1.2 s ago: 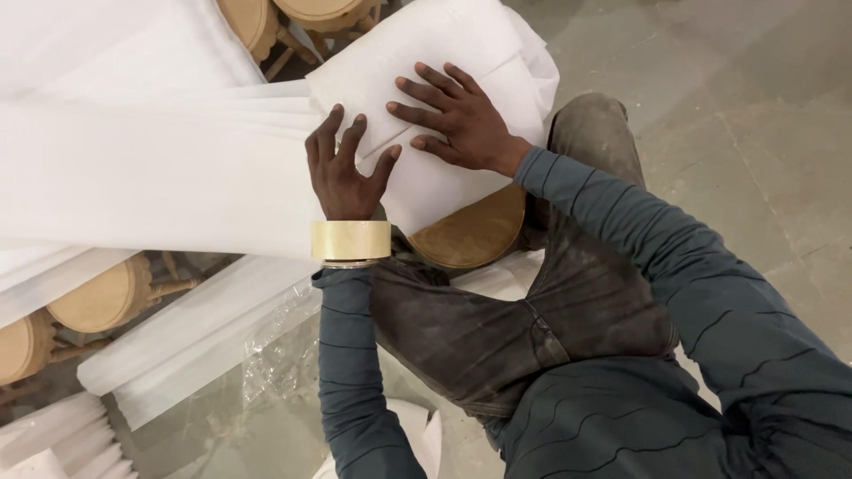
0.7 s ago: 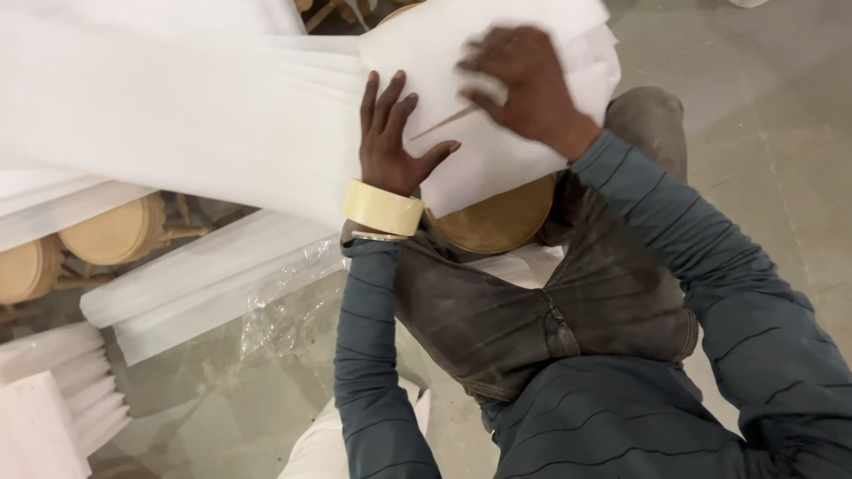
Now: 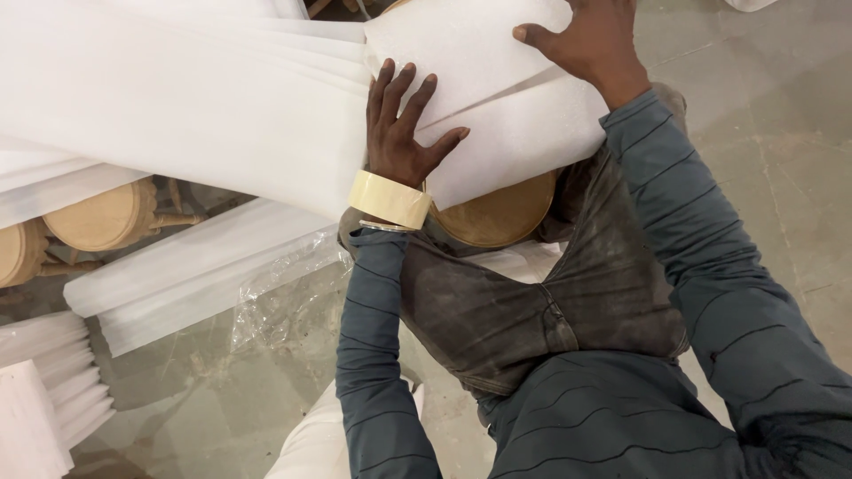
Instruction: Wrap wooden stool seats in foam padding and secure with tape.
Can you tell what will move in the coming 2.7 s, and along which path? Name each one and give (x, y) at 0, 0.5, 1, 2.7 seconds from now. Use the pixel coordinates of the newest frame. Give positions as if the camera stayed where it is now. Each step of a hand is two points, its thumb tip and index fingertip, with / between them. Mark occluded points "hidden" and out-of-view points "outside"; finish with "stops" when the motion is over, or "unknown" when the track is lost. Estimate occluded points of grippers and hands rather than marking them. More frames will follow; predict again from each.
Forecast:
white foam wrapping sheet: (486, 96) (503, 90) (491, 89) (481, 112)
left hand: (466, 133)/(432, 79) (469, 154)/(437, 110) (458, 146)/(424, 106) (444, 133)/(409, 159)

